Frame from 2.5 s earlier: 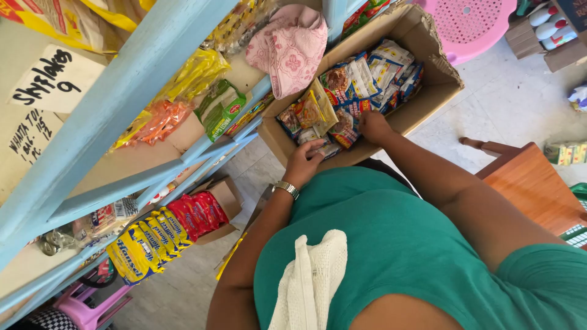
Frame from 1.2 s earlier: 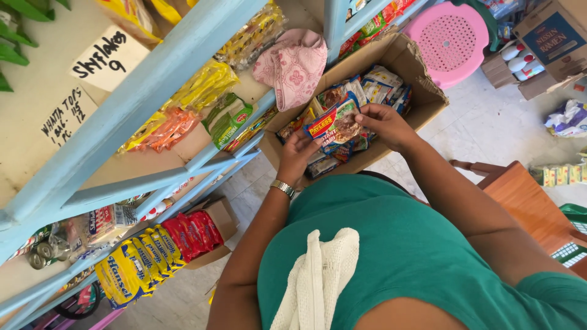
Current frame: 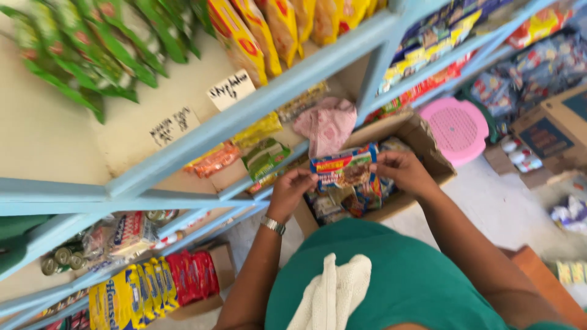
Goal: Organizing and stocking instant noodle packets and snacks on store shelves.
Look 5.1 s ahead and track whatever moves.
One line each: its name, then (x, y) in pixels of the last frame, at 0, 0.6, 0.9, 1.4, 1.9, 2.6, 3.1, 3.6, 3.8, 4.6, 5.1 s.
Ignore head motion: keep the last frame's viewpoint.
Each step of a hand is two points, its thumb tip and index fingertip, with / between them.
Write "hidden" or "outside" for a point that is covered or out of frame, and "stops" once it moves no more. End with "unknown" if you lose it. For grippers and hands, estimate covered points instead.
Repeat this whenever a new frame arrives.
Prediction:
blue Payless instant mami noodle packet: (344, 169) (331, 164) (318, 136) (264, 8) outside outside outside outside outside outside hidden
left hand: (313, 178)/(314, 176) (288, 166)/(289, 158) (254, 135)/(256, 125) outside outside outside outside outside outside outside (347, 155)/(369, 131)
right hand: (373, 169)/(371, 169) (374, 168)/(371, 167) (372, 148)/(370, 148) (323, 42)/(330, 43) outside outside outside outside outside outside (366, 128)/(356, 108)

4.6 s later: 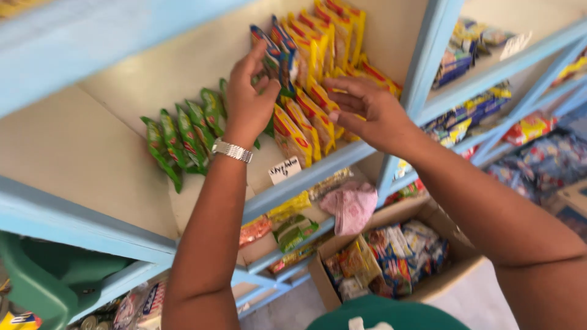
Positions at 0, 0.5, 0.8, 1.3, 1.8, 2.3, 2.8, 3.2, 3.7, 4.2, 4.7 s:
blue Payless instant mami noodle packet: hidden hidden (393, 274) (384, 279) (379, 277) (373, 284) (379, 245) (381, 247) (379, 247) (358, 249) (369, 257)
left hand: (274, 82)/(262, 42) (372, 227)/(387, 209) (380, 269)/(384, 257) (370, 289)/(370, 277) (368, 297)/(365, 285) (368, 304)/(365, 275) (371, 261)/(365, 250) (360, 250)/(360, 246) (359, 257)/(360, 250) (368, 271)/(364, 256) (359, 264)/(358, 252)
right hand: (333, 118)/(326, 83) (384, 207)/(374, 192) (398, 248)/(393, 241) (388, 290)/(382, 269) (380, 279)/(382, 269) (386, 297)/(374, 296) (392, 245)/(393, 240) (394, 242)/(403, 243) (399, 239)/(396, 233) (378, 260)/(375, 253) (388, 256)/(381, 239)

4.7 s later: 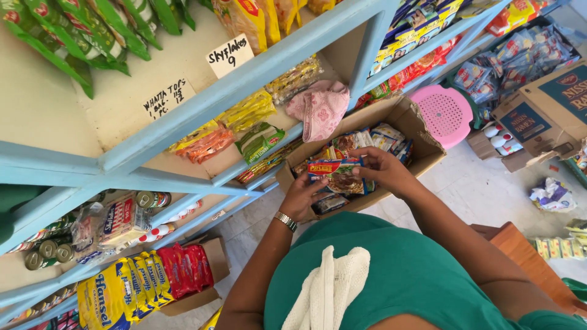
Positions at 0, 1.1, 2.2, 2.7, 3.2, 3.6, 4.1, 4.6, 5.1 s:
blue Payless instant mami noodle packet: (335, 176) (372, 111) outside outside outside outside outside hidden hidden
left hand: (325, 181)/(325, 169) (314, 112)/(308, 97) outside outside outside outside (401, 48)/(416, 8) (348, 189)/(349, 179) (341, 196)/(341, 187)
right hand: (354, 173)/(349, 155) (403, 112)/(409, 115) outside outside outside outside (413, 87)/(412, 57) (389, 165)/(387, 154) (367, 179)/(368, 161)

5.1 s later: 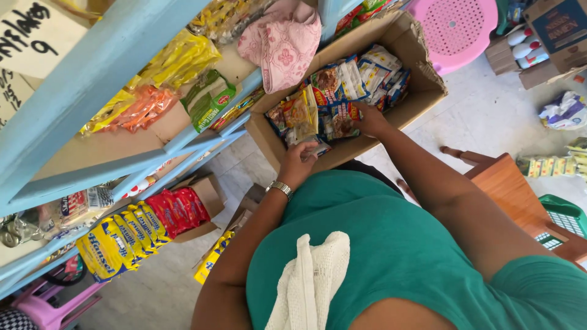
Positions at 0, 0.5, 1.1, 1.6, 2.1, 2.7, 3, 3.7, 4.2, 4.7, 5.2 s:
blue Payless instant mami noodle packet: (343, 120) (338, 122) (333, 135) (315, 133) (325, 128) (312, 133) (300, 124) (305, 125) (322, 121) (322, 74) hidden
left hand: (315, 155)/(316, 145) (318, 154)/(318, 143) (315, 154)/(305, 140) (306, 140)/(301, 130) (301, 138)/(300, 128) (312, 146)/(307, 129) (289, 132)/(292, 121) (278, 128)/(282, 118) (270, 123)/(266, 115) (165, 14)/outside unknown
right hand: (351, 125)/(354, 102) (343, 123)/(350, 110) (342, 136)/(338, 119) (334, 122)/(335, 116) (343, 114)/(342, 113) (322, 140)/(317, 124) (328, 128)/(328, 113) (343, 124)/(344, 120) (383, 112)/(386, 107) (432, 81)/(442, 77) unknown

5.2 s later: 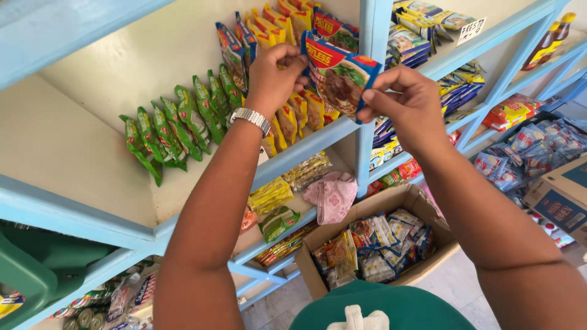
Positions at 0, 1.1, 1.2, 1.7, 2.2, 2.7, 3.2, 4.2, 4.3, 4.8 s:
blue Payless instant mami noodle packet: (338, 78) (329, 54) (327, 52) (321, 52) (324, 56) (334, 60) stops
blue Payless instant mami noodle packet: (376, 267) (376, 267) (376, 267) (376, 267) (376, 267) (376, 267) (376, 267) (376, 267) (376, 267) (373, 255)
left hand: (304, 58)/(305, 56) (326, 76)/(310, 40) (323, 74)/(308, 39) (321, 71)/(308, 38) (329, 72)/(313, 33) (346, 131)/(351, 107) (354, 249)/(355, 238) (357, 261)/(357, 251) (356, 261)/(356, 251) (362, 262)/(361, 251)
right hand: (369, 93)/(373, 89) (339, 97)/(336, 78) (336, 96)/(332, 75) (332, 101)/(328, 75) (348, 114)/(344, 92) (380, 162)/(376, 150) (408, 236)/(406, 229) (386, 240)/(391, 229) (389, 237)/(390, 230) (379, 255)/(375, 252)

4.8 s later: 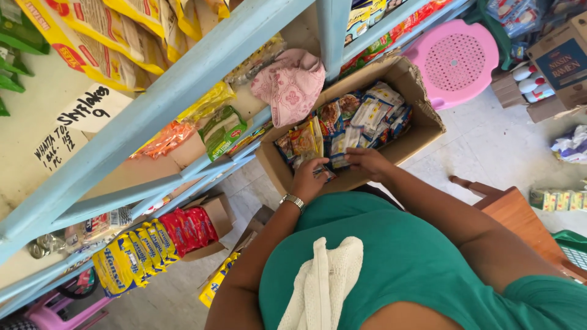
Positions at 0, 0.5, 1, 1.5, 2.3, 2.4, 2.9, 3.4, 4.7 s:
blue Payless instant mami noodle packet: (343, 148) (332, 163) (324, 146) (321, 140) (326, 137) (327, 137) (327, 135) (328, 114) outside
left hand: (327, 174)/(327, 161) (322, 172)/(321, 160) (302, 162)/(304, 155) (298, 161)/(301, 157) (295, 167)/(298, 163) (296, 167)/(298, 164) (294, 167)/(297, 161) (276, 164)/(274, 148) outside
right hand: (347, 157)/(344, 151) (336, 165)/(330, 151) (340, 158)/(341, 153) (341, 153)/(341, 147) (349, 152)/(348, 145) (350, 151)/(349, 144) (354, 149)/(354, 143) (373, 138)/(370, 126) (338, 86)/(316, 41)

